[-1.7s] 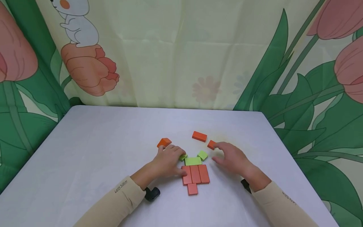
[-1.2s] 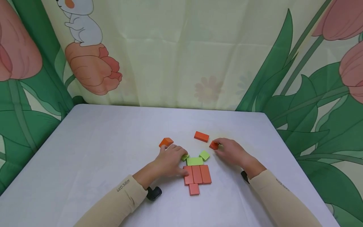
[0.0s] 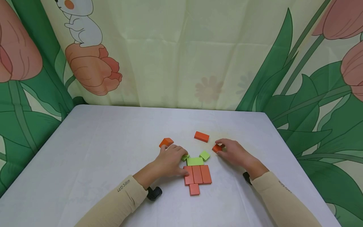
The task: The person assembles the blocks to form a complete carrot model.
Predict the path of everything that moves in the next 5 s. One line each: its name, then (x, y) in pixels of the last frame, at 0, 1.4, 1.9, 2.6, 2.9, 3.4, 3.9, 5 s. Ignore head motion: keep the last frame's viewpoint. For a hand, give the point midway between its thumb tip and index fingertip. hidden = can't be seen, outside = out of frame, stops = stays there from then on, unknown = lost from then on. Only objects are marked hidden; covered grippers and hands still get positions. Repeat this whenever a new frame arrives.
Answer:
small orange-red square block: (217, 148) (208, 184) (206, 187) (205, 188) stops
right hand: (219, 149) (212, 185) (209, 190) stops

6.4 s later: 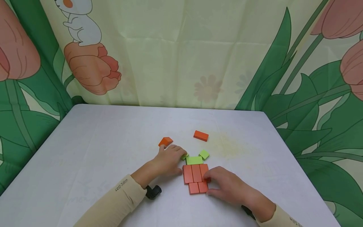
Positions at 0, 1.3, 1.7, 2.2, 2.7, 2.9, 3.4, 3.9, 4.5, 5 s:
orange-red rectangular block: (201, 136) (201, 136) (201, 136) (200, 135) (207, 142) (210, 157) (203, 191) (201, 197) stops
right hand: (207, 186) (211, 154) (206, 138) (203, 135) (210, 144) (212, 159) (205, 193) (202, 199) stops

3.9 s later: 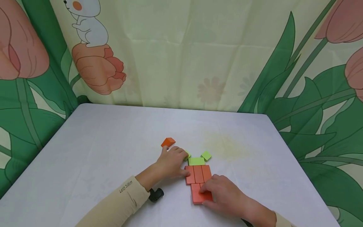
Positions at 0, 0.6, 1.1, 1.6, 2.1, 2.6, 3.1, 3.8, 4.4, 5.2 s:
orange triangular block: (168, 143) (168, 143) (168, 143) (168, 143) (168, 143) (168, 143) (169, 141) (172, 147) (182, 162) (200, 192)
left hand: (191, 166) (191, 166) (191, 166) (192, 166) (182, 150) (170, 143) (170, 143) (173, 148) (184, 164) (202, 194)
right hand: (203, 199) (203, 202) (203, 199) (209, 182) (210, 163) stops

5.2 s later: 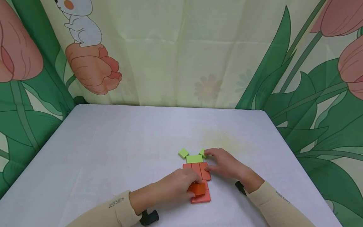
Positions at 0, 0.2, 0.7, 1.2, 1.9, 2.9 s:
orange triangular block: (197, 189) (199, 191) (202, 198) (204, 206) (205, 207) hidden
left hand: (199, 191) (201, 195) (203, 201) (204, 207) (207, 206) unknown

